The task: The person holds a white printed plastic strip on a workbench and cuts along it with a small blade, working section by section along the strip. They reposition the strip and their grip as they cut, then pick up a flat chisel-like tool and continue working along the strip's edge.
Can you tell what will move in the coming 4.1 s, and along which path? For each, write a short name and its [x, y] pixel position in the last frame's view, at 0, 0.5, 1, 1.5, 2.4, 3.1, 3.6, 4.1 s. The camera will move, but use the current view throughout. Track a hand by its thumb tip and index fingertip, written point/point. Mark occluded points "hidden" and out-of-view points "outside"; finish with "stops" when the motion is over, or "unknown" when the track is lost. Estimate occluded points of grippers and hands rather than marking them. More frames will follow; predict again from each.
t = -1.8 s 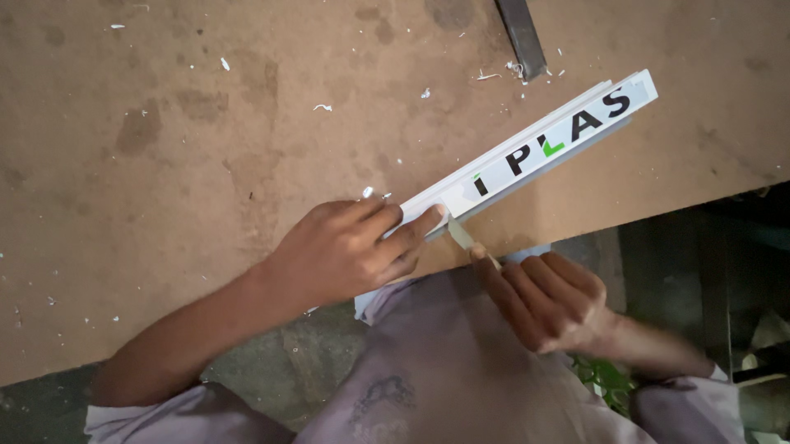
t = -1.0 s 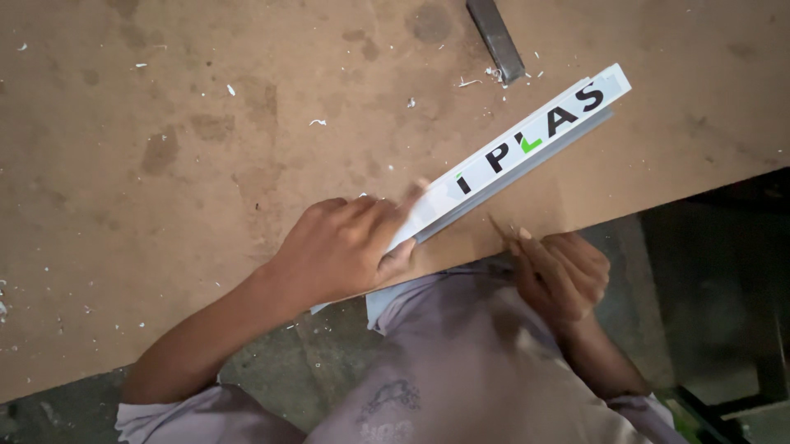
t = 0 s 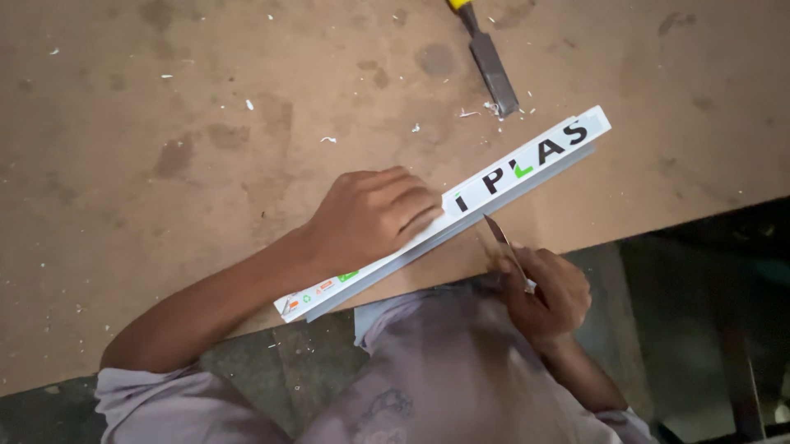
small cutting blade: [506, 245] [489, 238] [483, 231] stops
left hand: [437, 216]/[432, 204] [433, 255]/[436, 189] [405, 245]/[441, 199] [406, 245]/[438, 199] stops
right hand: [507, 253]/[519, 246] [497, 245]/[500, 229] [491, 240]/[492, 226] [492, 250]/[486, 230] [495, 244]/[495, 227] [492, 244]/[489, 224] stops

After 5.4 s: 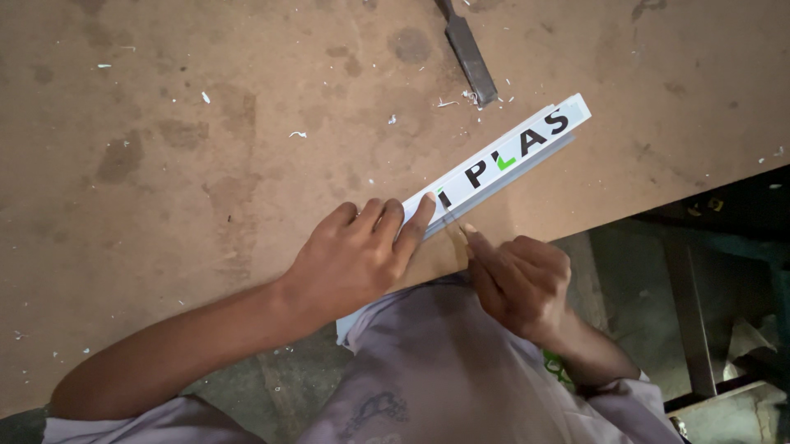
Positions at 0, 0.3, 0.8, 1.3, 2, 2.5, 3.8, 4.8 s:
small cutting blade: [463, 232] [467, 239] [483, 225] [471, 220] [469, 221] [471, 227] [479, 242] [474, 242]
right hand: [476, 247]/[472, 231] [481, 254]/[478, 239] [491, 238]/[495, 222] [480, 234]/[481, 216] [479, 237]/[479, 217] [480, 245]/[480, 223] [489, 259]/[483, 225] [478, 255]/[479, 223]

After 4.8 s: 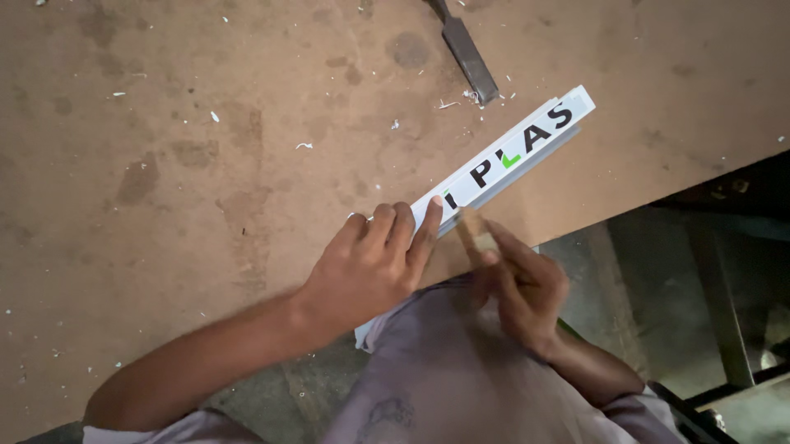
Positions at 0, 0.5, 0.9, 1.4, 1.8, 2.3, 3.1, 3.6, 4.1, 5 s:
small cutting blade: [484, 241] [508, 244] [508, 242] [504, 238] [502, 240] [480, 226] [475, 224] [467, 220] [462, 221] [466, 227]
left hand: [400, 240]/[433, 198] [416, 242]/[448, 198] [409, 242]/[438, 201] [417, 241]/[457, 203] [410, 244]/[435, 203] [401, 240]/[420, 196] [398, 238]/[402, 204] stops
right hand: [489, 254]/[488, 222] [511, 256]/[516, 228] [511, 254]/[514, 226] [506, 251]/[510, 222] [500, 252]/[505, 223] [492, 241]/[488, 218] [489, 238]/[483, 211] [485, 238]/[473, 211] [477, 242]/[468, 216] [486, 257]/[475, 227]

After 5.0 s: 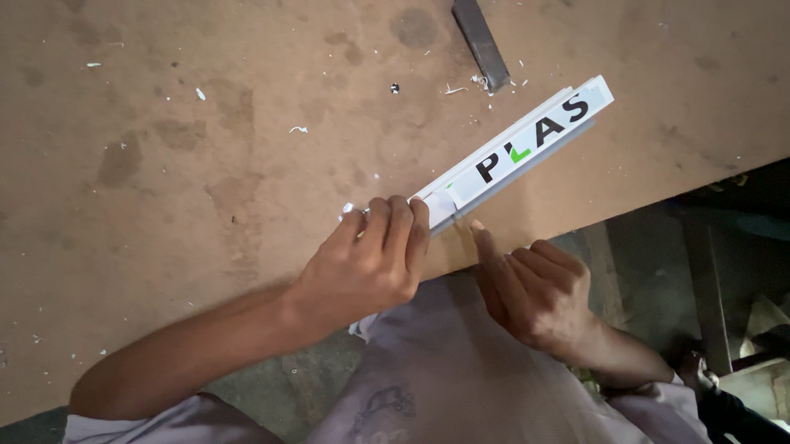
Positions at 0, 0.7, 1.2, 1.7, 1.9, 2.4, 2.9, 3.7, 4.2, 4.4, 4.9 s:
white printed plastic strip: [446, 199] [446, 201] [448, 202] [449, 204] [446, 206] [445, 203] [404, 229] [409, 217] [414, 217] stops
small cutting blade: [469, 223] [472, 227] [529, 228] [491, 280] [472, 296] [527, 234] [486, 239] [462, 222] [457, 220] stops
left hand: [394, 233]/[406, 196] [396, 231]/[405, 195] [439, 239]/[436, 165] [443, 286]/[437, 255] [452, 319]/[448, 281] [410, 246]/[427, 180] [356, 263]/[394, 201] [382, 244]/[433, 198] stops
right hand: [488, 255]/[479, 224] [489, 260]/[483, 228] [529, 248]/[543, 223] [500, 297]/[487, 260] [482, 310]/[472, 275] [533, 240]/[530, 228] [491, 249]/[498, 235] [474, 239]/[471, 217] [469, 242]/[470, 211] [471, 241]/[470, 212] [465, 244]/[466, 215]

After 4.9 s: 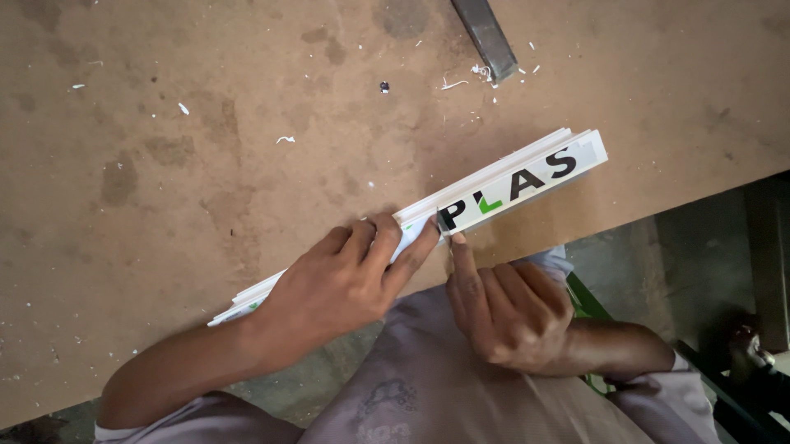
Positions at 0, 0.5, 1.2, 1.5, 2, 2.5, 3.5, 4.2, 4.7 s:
white printed plastic strip: [411, 232] [411, 233] [410, 233] [410, 232] [407, 233] [407, 232] [400, 240] stops
small cutting blade: [449, 232] [450, 231] [450, 231] [450, 230] [460, 242] [469, 264] [491, 242] [481, 246] [480, 245]
right hand: [464, 259]/[463, 231] [466, 257]/[463, 232] [467, 261]/[460, 232] [466, 263]/[463, 232] [471, 267]/[470, 240] [485, 294]/[483, 270] [495, 255]/[497, 235] [488, 257]/[491, 243] [489, 266]/[490, 248]

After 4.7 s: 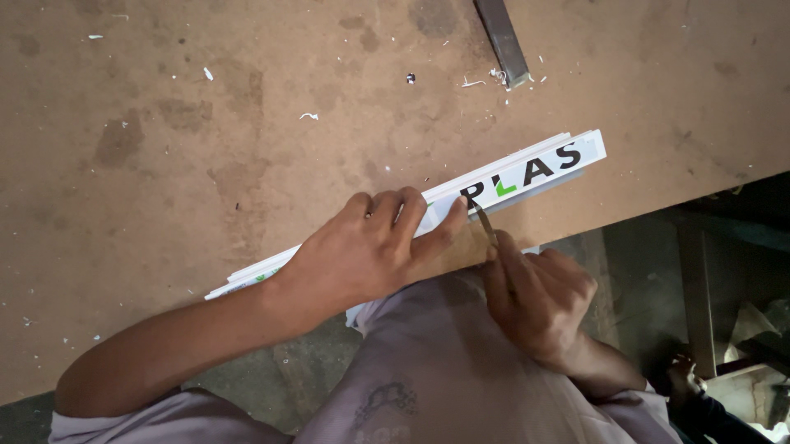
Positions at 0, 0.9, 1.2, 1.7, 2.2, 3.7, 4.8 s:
small cutting blade: [489, 231] [516, 251] [487, 251] [485, 246] [474, 233] stops
left hand: [397, 228]/[455, 194] [419, 238]/[458, 197] [454, 240]/[455, 190] [463, 210]/[461, 186] [458, 208]/[458, 185] [462, 197]/[459, 188] [442, 223]/[445, 210]
right hand: [496, 251]/[499, 233] [520, 267]/[523, 251] [499, 260]/[498, 248] [494, 255]/[493, 246] [484, 246]/[485, 234] stops

